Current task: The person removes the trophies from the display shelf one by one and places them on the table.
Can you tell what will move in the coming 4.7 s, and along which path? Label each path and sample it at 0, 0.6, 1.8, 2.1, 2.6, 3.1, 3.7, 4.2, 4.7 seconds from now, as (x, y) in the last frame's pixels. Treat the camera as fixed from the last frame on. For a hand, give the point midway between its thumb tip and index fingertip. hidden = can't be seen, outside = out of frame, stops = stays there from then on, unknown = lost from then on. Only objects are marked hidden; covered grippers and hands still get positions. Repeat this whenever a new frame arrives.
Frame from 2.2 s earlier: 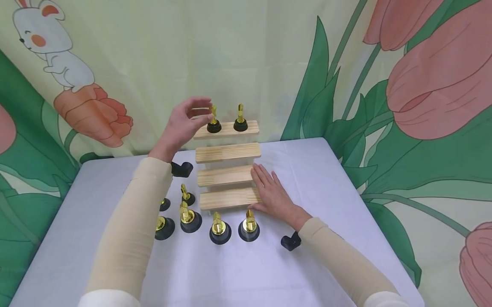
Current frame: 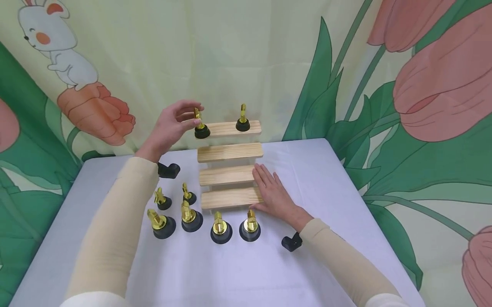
small gold trophy with black base: (201, 126) (189, 131) (178, 144) (177, 148) (180, 157) (182, 165) (183, 171) (186, 173) (188, 176)
left hand: (203, 112) (190, 117) (179, 132) (179, 137) (182, 147) (184, 156) (186, 164) (190, 167) (191, 170)

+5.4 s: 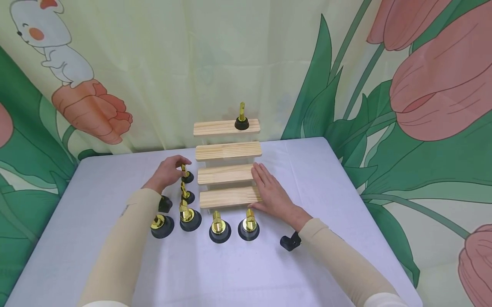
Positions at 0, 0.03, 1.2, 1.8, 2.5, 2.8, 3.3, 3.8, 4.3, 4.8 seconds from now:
left hand: (189, 168) (189, 168) (186, 131) (197, 115) (224, 112) (232, 110) (243, 108) (248, 107) stops

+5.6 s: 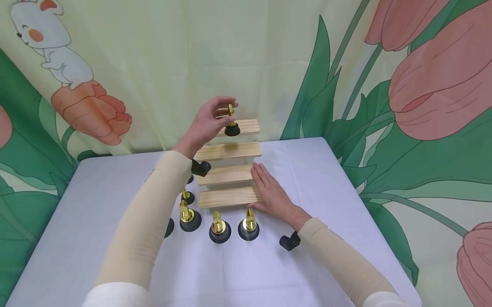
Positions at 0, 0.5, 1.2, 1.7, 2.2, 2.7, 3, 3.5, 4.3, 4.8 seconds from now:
small gold trophy with black base: (231, 123) (219, 125) (193, 133) (175, 140) (166, 148) (163, 155) (161, 160) (162, 168) (161, 174) (162, 178)
left hand: (237, 109) (224, 111) (195, 118) (176, 125) (165, 133) (161, 141) (159, 146) (162, 157) (162, 167) (164, 171)

